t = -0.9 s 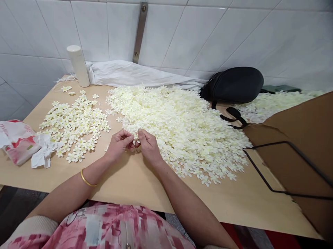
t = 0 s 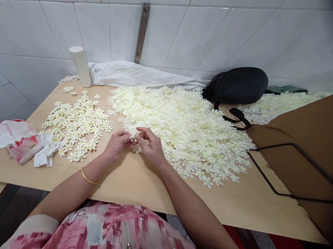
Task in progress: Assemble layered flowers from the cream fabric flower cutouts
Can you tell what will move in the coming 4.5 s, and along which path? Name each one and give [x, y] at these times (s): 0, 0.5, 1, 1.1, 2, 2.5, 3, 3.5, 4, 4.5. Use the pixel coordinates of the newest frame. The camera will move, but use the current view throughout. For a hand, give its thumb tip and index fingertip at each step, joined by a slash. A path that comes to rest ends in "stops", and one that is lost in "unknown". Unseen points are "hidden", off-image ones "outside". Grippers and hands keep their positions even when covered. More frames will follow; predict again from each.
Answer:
cream layered fabric flower: [133, 135] [134, 137] [137, 138] [137, 138] [129, 140] [131, 136] [130, 139] [139, 139] [136, 138] [134, 138]
cream fabric flower cutout: hidden hidden hidden hidden [191, 125] [153, 137] [138, 137] [142, 136] [137, 135] [135, 136]
left hand: [133, 137]/[129, 136] [134, 139]/[129, 138] [139, 138]/[135, 140] [138, 138]/[134, 140] [136, 133]/[134, 136] [121, 121]/[131, 128] [128, 125]/[133, 130] [141, 136]/[141, 139] [138, 137]/[135, 137] [135, 135]/[130, 137]
right hand: [137, 136]/[136, 132] [139, 136]/[137, 139] [140, 133]/[140, 138] [140, 133]/[140, 139] [192, 123]/[192, 129] [145, 131]/[142, 131] [135, 138]/[132, 137] [142, 133]/[145, 142] [139, 134]/[144, 145] [138, 137]/[136, 137]

